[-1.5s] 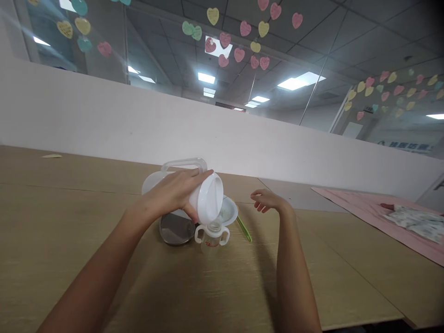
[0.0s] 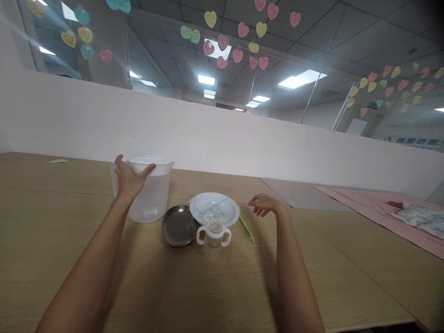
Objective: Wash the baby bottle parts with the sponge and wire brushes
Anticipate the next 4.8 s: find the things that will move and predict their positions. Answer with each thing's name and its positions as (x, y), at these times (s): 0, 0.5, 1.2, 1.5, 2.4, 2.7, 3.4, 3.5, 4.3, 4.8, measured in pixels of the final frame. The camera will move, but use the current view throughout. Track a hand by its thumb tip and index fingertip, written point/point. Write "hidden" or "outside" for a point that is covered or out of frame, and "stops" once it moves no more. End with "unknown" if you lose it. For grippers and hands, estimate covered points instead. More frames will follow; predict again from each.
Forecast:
yellow sponge brush with green handle: (243, 225) (246, 220) (249, 186) (247, 185) (224, 179) (233, 174) (220, 181) (220, 187) (221, 191) (223, 200)
white bottle straw with disc top and weighted end: hidden hidden hidden hidden (203, 191) (206, 189) (197, 180) stops
right hand: (248, 207)/(251, 208) (244, 224)/(246, 223) (250, 192)/(252, 193) (247, 191)/(249, 192) (234, 187)/(232, 192) (242, 182)/(239, 186) (233, 187)/(231, 191) (234, 191)/(232, 195) (236, 195)/(234, 198) (235, 200)/(234, 203)

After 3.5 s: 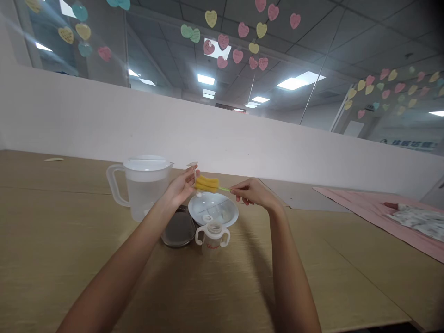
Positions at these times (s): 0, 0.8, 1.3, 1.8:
yellow sponge brush with green handle: (219, 188) (220, 192) (222, 200) (221, 197)
right hand: (232, 191)/(231, 195) (235, 196)/(232, 199) (234, 200)/(232, 204) (235, 201)/(232, 203)

